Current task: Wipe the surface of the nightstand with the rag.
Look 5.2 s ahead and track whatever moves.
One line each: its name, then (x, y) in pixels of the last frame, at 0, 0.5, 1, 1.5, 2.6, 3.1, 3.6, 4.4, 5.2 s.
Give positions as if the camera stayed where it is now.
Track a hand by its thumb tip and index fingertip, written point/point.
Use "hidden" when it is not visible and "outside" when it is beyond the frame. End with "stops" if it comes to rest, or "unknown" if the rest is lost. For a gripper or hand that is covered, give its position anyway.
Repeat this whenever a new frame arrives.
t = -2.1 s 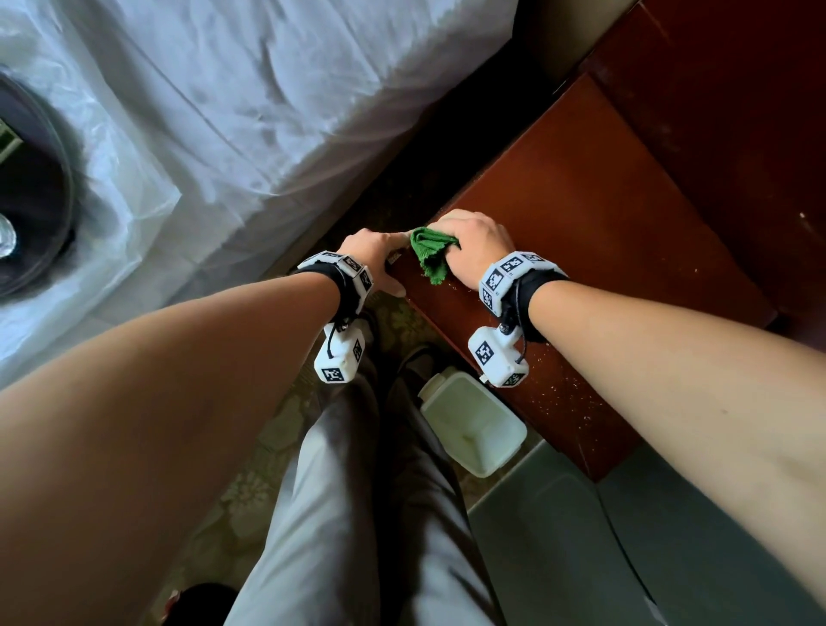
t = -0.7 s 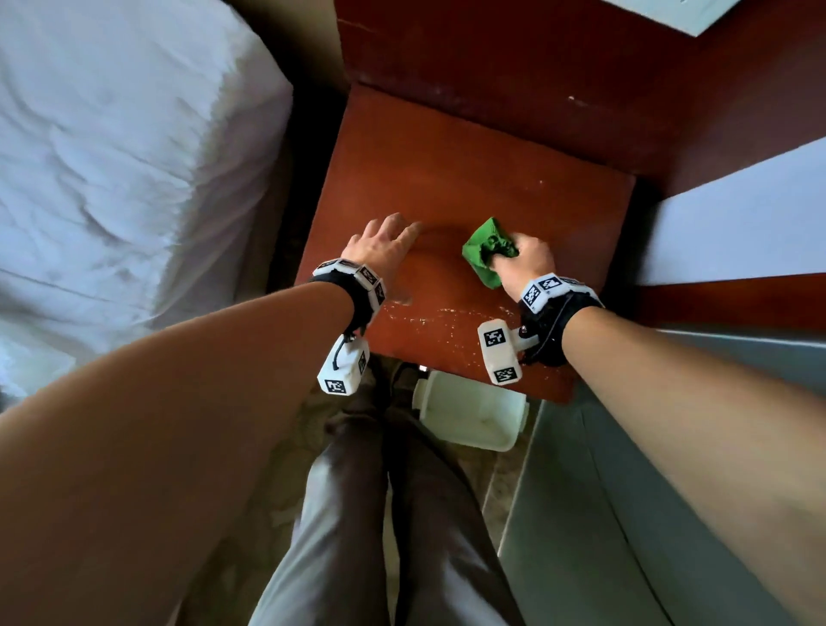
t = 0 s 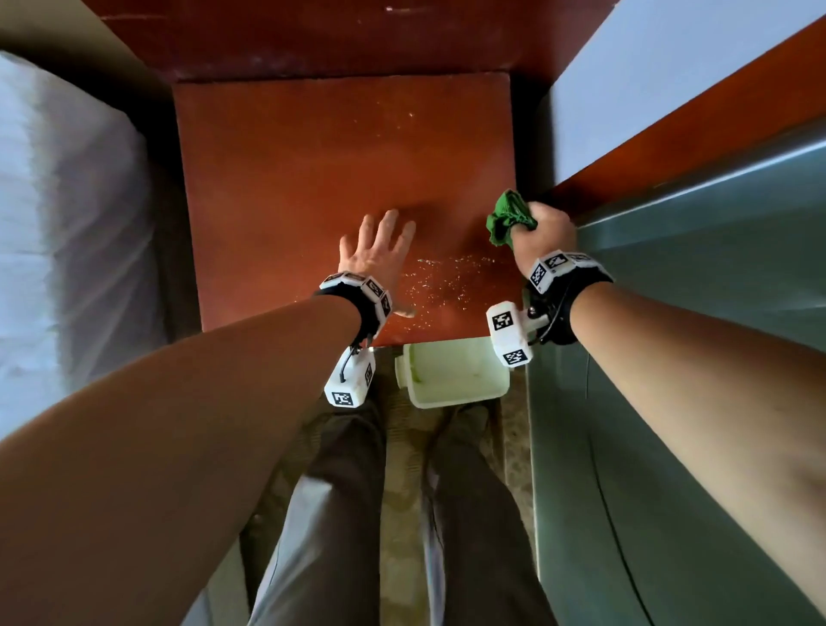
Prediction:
green rag: (508, 217) (498, 220) (499, 310) (491, 211) (450, 229) (466, 258) (456, 215) (422, 288) (394, 309)
left hand: (415, 318)/(409, 221) (427, 314)/(415, 220) (427, 314)/(416, 220) (425, 314)/(414, 219) (424, 314)/(413, 221) (413, 316)/(398, 220) (373, 333)/(363, 233) (373, 335)/(359, 234) (339, 345)/(320, 243)
right hand: (522, 227)/(514, 224) (523, 220)/(523, 225) (513, 301)/(495, 302) (512, 218)/(515, 227) (469, 232)/(464, 227) (482, 262)/(474, 271) (474, 223)/(472, 213) (442, 284)/(425, 290) (410, 299)/(386, 299)

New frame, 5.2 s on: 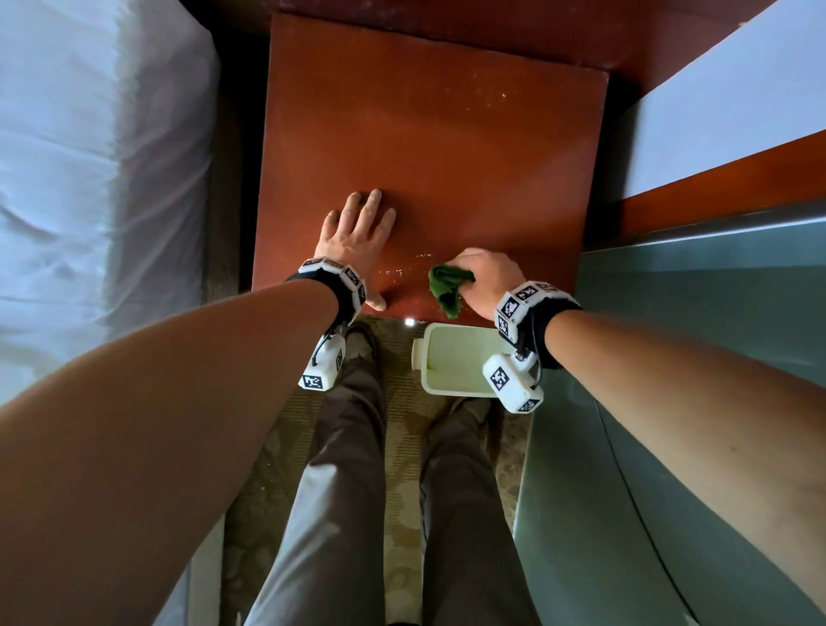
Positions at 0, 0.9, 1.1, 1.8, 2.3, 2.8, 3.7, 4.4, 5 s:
green rag: (448, 287) (423, 294) (432, 280) (323, 244) (408, 298) (343, 301) (465, 220) (450, 314) (422, 315)
left hand: (385, 311)/(388, 206) (384, 313)/(386, 208) (381, 316)/(371, 208) (325, 310)/(297, 213) (325, 313)/(298, 214) (324, 313)/(298, 214) (388, 309)/(373, 207) (397, 315)/(382, 208) (394, 315)/(383, 209)
right hand: (467, 279)/(441, 275) (439, 281)/(414, 281) (452, 272)/(423, 271) (340, 229)/(316, 231) (426, 281)/(390, 293) (361, 286)/(329, 296) (488, 227)/(480, 229) (460, 299)/(433, 312) (432, 299)/(406, 309)

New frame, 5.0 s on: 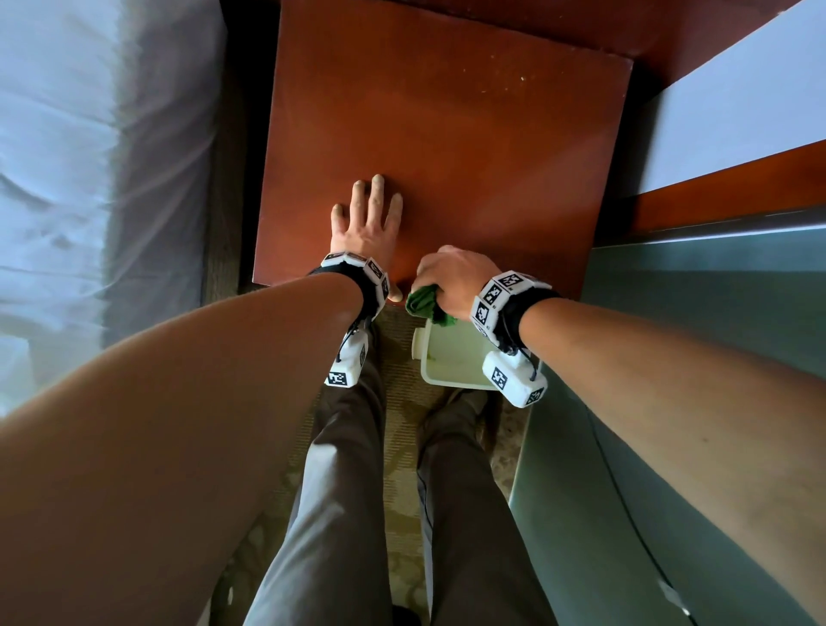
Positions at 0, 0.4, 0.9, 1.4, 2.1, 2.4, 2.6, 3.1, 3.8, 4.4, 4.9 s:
green rag: (426, 303) (480, 317) (548, 228) (493, 279) (560, 261) (554, 245) (529, 272) (531, 324) (552, 299) (550, 307) (507, 206)
left hand: (398, 302)/(391, 192) (399, 304)/(394, 193) (442, 316)/(461, 209) (442, 316)/(462, 211) (475, 323)/(499, 219) (473, 324)/(497, 221) (472, 324)/(499, 220) (473, 324)/(497, 220) (472, 323)/(498, 221) (489, 300)/(494, 230) (470, 191)/(478, 184)
right hand: (437, 287)/(410, 296) (490, 300)/(460, 314) (570, 239)/(564, 244) (515, 274)/(491, 264) (580, 268)/(564, 260) (577, 253)/(563, 245) (552, 273)/(536, 264) (548, 321)/(530, 320) (579, 299)/(553, 285) (567, 311)/(545, 302) (512, 226)/(506, 194)

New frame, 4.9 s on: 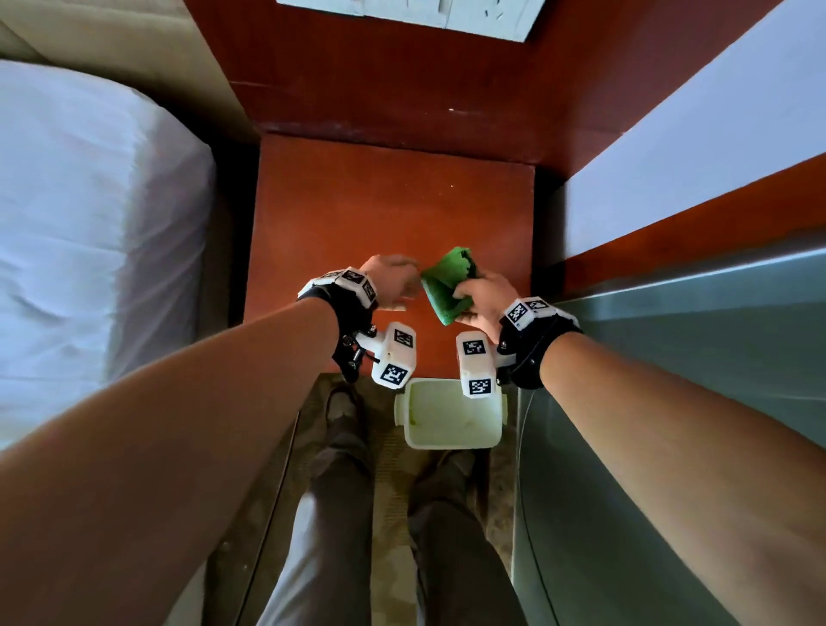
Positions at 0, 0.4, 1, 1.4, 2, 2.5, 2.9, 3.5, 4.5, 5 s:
green rag: (448, 284) (396, 270) (410, 225) (506, 190) (461, 177) (507, 170) (529, 169) (458, 162) (351, 152) (286, 148)
left hand: (417, 275)/(424, 269) (390, 247)/(381, 260) (399, 204)/(398, 210) (376, 204)/(350, 162) (401, 239)/(347, 164) (402, 238)/(347, 164) (402, 239)/(347, 164) (402, 238)/(347, 166) (323, 236)/(268, 158) (309, 214)/(260, 153)
right hand: (454, 299)/(446, 275) (406, 273)/(401, 251) (404, 240)/(406, 211) (496, 194)/(514, 180) (455, 199)/(462, 174) (500, 186)/(511, 169) (523, 177)/(533, 170) (452, 176)/(462, 163) (346, 166)/(357, 151) (283, 147)/(290, 139)

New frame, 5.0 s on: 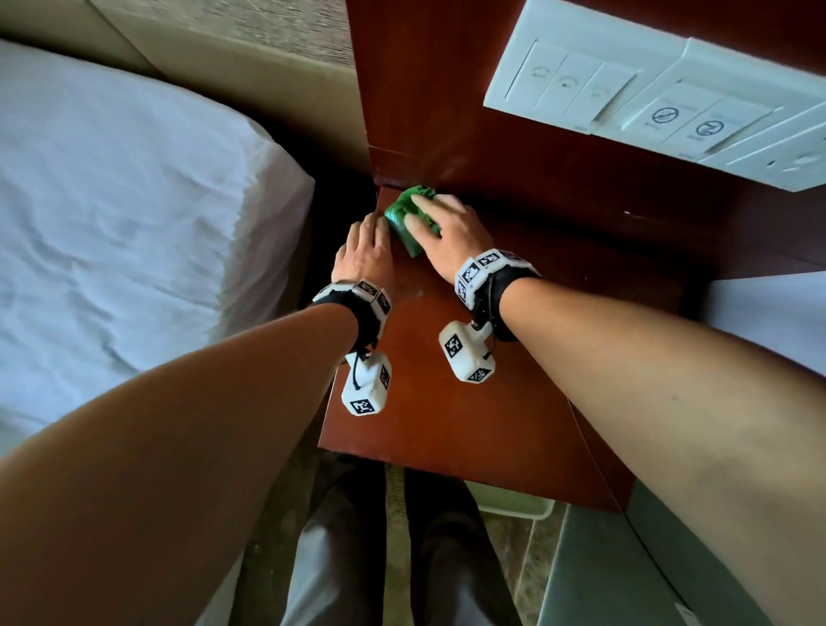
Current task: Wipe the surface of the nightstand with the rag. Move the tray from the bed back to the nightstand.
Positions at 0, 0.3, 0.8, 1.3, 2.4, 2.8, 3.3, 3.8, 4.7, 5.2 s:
green rag: (410, 216) (418, 209) (417, 201) (387, 219) (300, 324) outside outside outside outside outside
left hand: (420, 291)/(377, 212) (424, 258)/(426, 210) (422, 239)/(439, 217) (393, 257)/(412, 234) (293, 351)/(283, 315) outside outside outside outside outside
right hand: (410, 219)/(415, 202) (487, 245)/(485, 229) (458, 278)/(471, 235) (459, 279)/(472, 236) (330, 308)/(311, 313) outside outside outside outside outside

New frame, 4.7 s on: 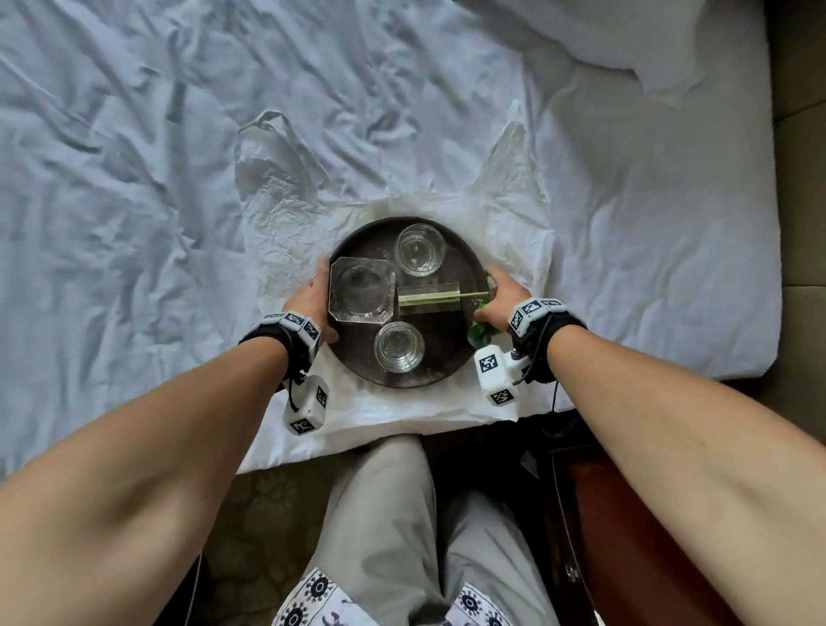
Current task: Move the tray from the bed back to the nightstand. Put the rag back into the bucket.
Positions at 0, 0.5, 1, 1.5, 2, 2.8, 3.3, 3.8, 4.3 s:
green rag: (480, 328) (575, 392) outside outside outside outside outside outside outside
round metal tray with glassware and sign: (408, 303) (489, 335) (725, 520) outside outside (725, 609) (714, 601) stops
left hand: (334, 340)/(322, 257) (390, 356)/(419, 241) (615, 488)/(706, 376) outside outside (716, 562)/(757, 556) (712, 554)/(739, 543) outside/(792, 618) outside
right hand: (473, 319)/(474, 274) (575, 372)/(582, 323) outside outside outside outside outside outside outside

